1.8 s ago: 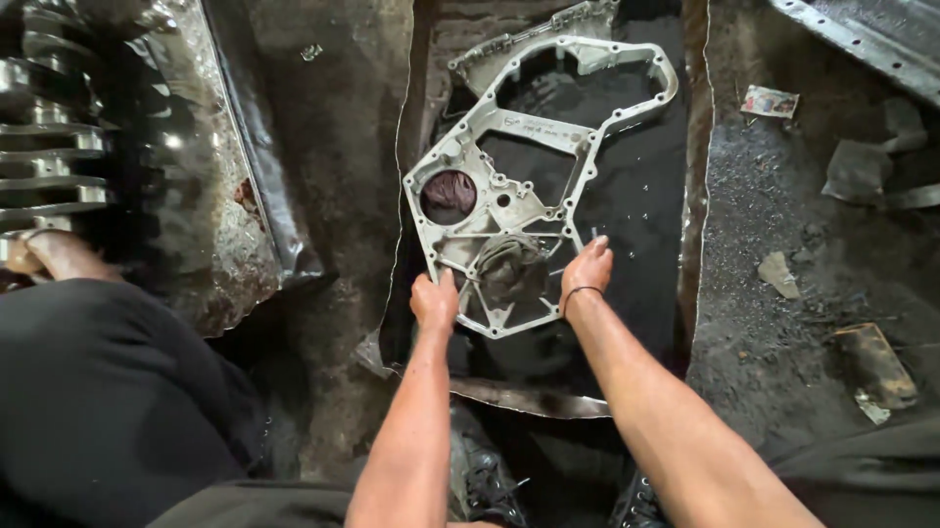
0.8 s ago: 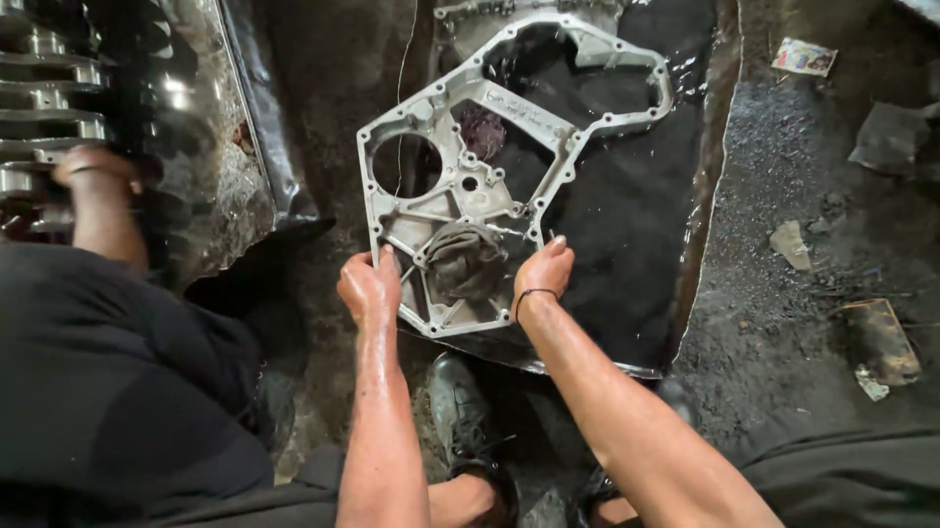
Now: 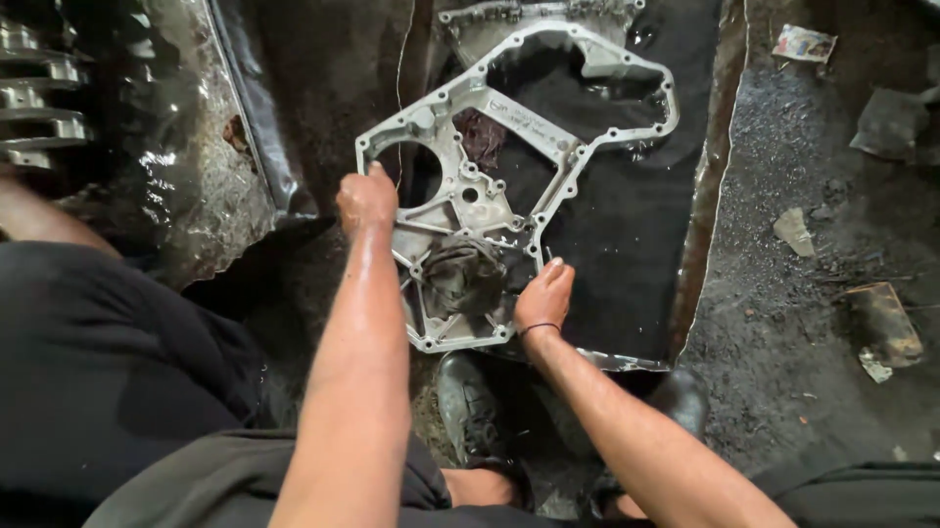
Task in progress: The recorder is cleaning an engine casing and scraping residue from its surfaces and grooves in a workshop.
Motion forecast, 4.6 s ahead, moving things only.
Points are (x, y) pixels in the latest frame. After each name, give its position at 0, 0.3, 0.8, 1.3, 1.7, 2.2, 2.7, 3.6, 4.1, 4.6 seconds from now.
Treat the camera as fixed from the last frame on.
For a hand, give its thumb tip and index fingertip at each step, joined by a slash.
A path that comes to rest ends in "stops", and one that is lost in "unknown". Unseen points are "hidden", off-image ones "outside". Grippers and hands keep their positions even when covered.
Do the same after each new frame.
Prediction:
silver engine casing: (486, 186) (491, 197) (471, 209) (475, 202) (474, 203) (476, 203) stops
small metal scraper: (548, 255) (567, 242) (527, 263) (514, 266) (516, 264) (516, 263) (521, 258) (531, 261) stops
left hand: (378, 163)/(368, 185) (376, 186)/(361, 171) (464, 245)/(436, 176) (465, 224)/(431, 228) (470, 230)/(431, 203) (482, 267)/(431, 190) (485, 263)/(436, 188) stops
right hand: (556, 257)/(550, 268) (574, 245)/(572, 260) (528, 262)/(548, 270) (517, 268)/(539, 265) (514, 265)/(539, 266) (516, 265)/(542, 269) (524, 264)/(544, 261) (532, 259)/(554, 271) (529, 259)/(548, 282) (536, 258)/(551, 272)

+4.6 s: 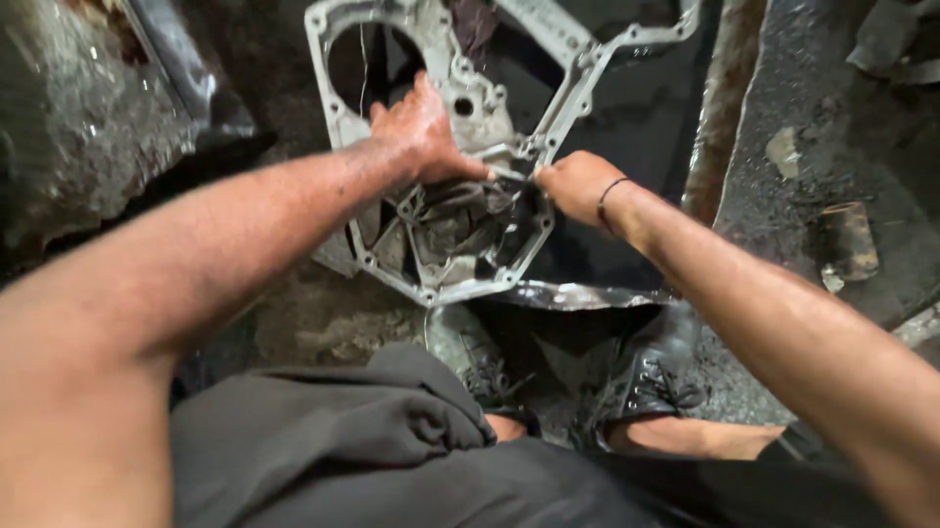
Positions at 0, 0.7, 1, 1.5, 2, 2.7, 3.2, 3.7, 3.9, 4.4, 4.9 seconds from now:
silver engine casing: (480, 100) (480, 93) (480, 96) (480, 92) (481, 88) (483, 96) (481, 100) (480, 96) (476, 98) (461, 104) (459, 101)
small metal scraper: (532, 179) (526, 175) (530, 176) (624, 148) hidden hidden hidden hidden hidden hidden hidden
long wire tube brush: hidden hidden hidden hidden hidden hidden hidden (640, 122) (709, 67) (696, 102) (659, 169)
left hand: (490, 183)/(412, 72) (487, 182)/(410, 68) (486, 175)/(410, 70) (486, 179)/(410, 62) (485, 175)/(411, 67) (486, 180)/(414, 73) (481, 180)/(413, 79) (483, 174)/(414, 76) (485, 177)/(404, 72) (475, 185)/(394, 72) (472, 182)/(394, 66)
right hand: (542, 176)/(553, 193) (536, 169)/(549, 178) (543, 176)/(553, 200) (623, 153)/(630, 173) (546, 206)/(545, 174) (582, 172)/(574, 155) (623, 176)/(630, 143) (637, 129)/(640, 112) (681, 74)/(707, 53) (614, 129)/(615, 106) (577, 173)/(579, 160)

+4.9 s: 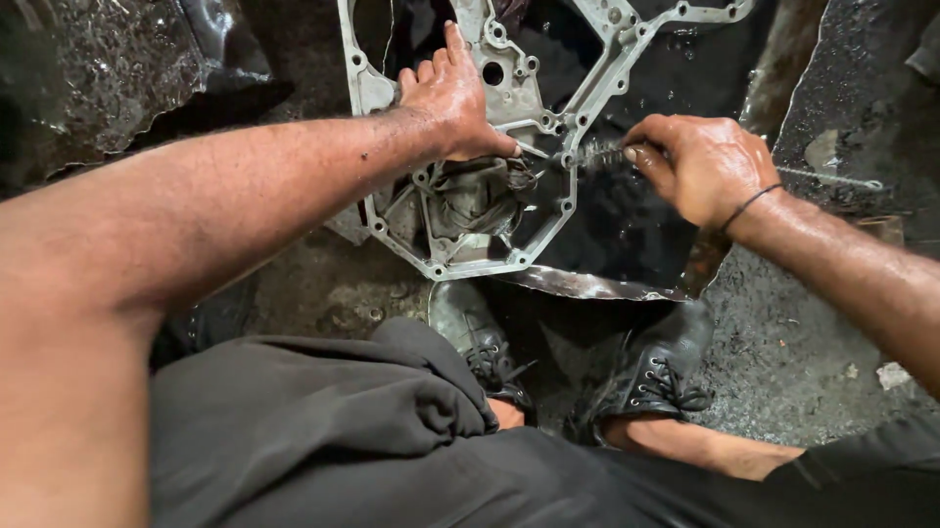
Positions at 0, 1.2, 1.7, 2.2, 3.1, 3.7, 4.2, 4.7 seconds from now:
long wire tube brush: (720, 163) (658, 182) (641, 171) (661, 173) (683, 169) (680, 182) (666, 182) (632, 184)
right hand: (630, 158)/(631, 145) (585, 159)/(600, 164) (602, 160)/(618, 160) (617, 178)/(624, 181) (624, 162)/(632, 170) (621, 173)/(629, 181) (612, 195)/(621, 201) (601, 173)/(604, 180)

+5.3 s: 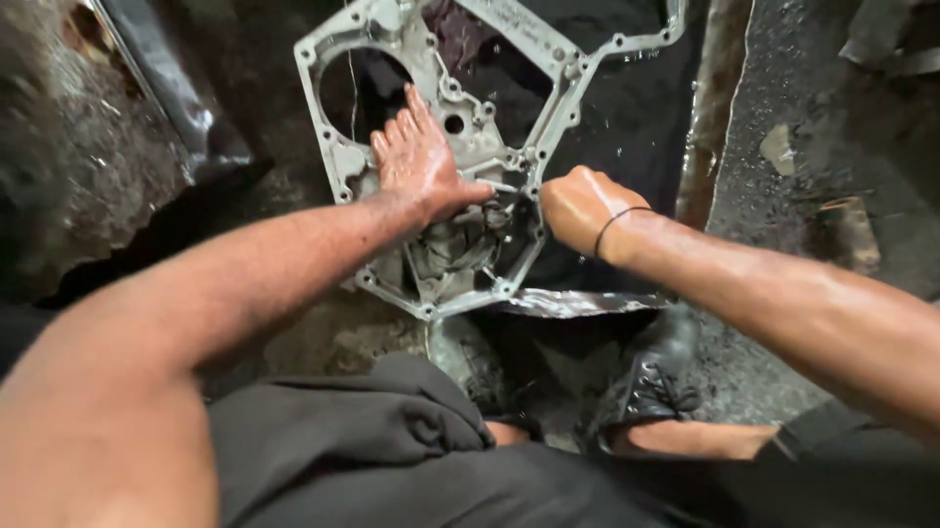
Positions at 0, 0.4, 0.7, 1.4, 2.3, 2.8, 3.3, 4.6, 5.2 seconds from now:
long wire tube brush: (587, 205) (640, 192) (635, 191) (605, 200) (621, 192) (642, 182) (590, 195) (588, 202) (597, 196)
right hand: (564, 207)/(570, 211) (578, 203)/(586, 208) (576, 213)/(585, 217) (575, 207)/(579, 208) (570, 190)/(581, 194) (596, 213)/(597, 210) (557, 182)/(557, 188) (568, 196)/(569, 199) (570, 196)/(572, 198)

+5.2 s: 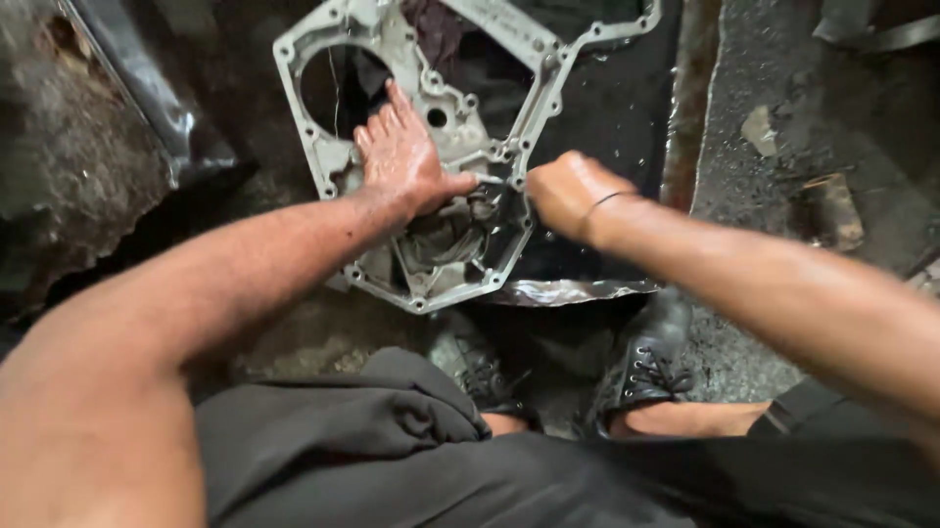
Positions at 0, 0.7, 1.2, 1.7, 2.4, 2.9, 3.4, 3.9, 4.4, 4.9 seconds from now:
silver engine casing: (454, 109) (456, 118) (453, 114) (452, 105) (451, 115) (455, 111) (448, 110) (441, 112) stops
grey cleaning rag: (446, 232) (446, 232) (446, 232) (446, 232) (446, 232) (442, 221) (626, 133) (586, 134) (589, 132) (515, 163)
long wire tube brush: (573, 192) (583, 188) (583, 188) (618, 171) (635, 180) (646, 220) hidden hidden hidden hidden
left hand: (475, 184)/(383, 81) (475, 186)/(385, 87) (474, 186)/(382, 86) (473, 188)/(379, 84) (470, 189)/(377, 87) (450, 128)/(383, 82) (444, 155)/(376, 84) (437, 160)/(370, 89) stops
right hand: (549, 194)/(552, 195) (552, 199)/(556, 203) (547, 191)/(556, 195) (568, 176)/(573, 177) (594, 165)/(605, 151) (450, 234)/(455, 182) (631, 123)/(664, 98) (600, 165)/(586, 122) (637, 64)/(578, 87) (518, 91)/(503, 116)

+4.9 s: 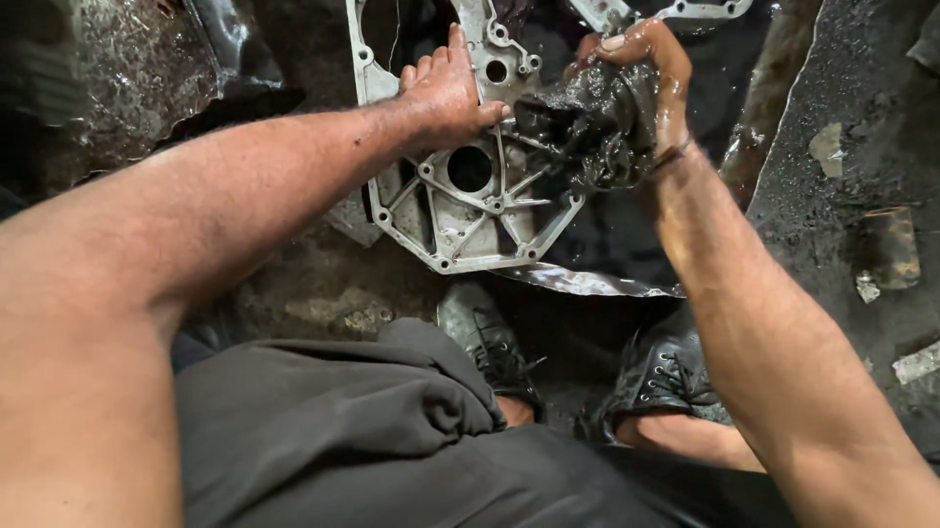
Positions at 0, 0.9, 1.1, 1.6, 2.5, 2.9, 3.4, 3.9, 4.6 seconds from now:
silver engine casing: (514, 65) (509, 67) (505, 67) (507, 64) (503, 63) (502, 61) (504, 65) (503, 60) (481, 74)
grey cleaning rag: (599, 122) (578, 179) (640, 152) (649, 162) (647, 93) (657, 122) (615, 96) (714, 116) (714, 116)
left hand: (504, 115)/(447, 23) (502, 147)/(442, 16) (499, 146)/(436, 16) (498, 144)/(437, 13) (492, 144)/(434, 12) (489, 144)/(433, 12) (490, 147)/(435, 13) (488, 140)/(431, 9) (465, 148)/(415, 20)
right hand: (626, 37)/(598, 65) (577, 217)/(585, 182) (633, 182)/(653, 143) (642, 159)/(659, 130) (633, 118)/(659, 71) (643, 128)/(669, 103) (584, 103)/(617, 65) (595, 165)/(608, 107) (625, 141)/(628, 111)

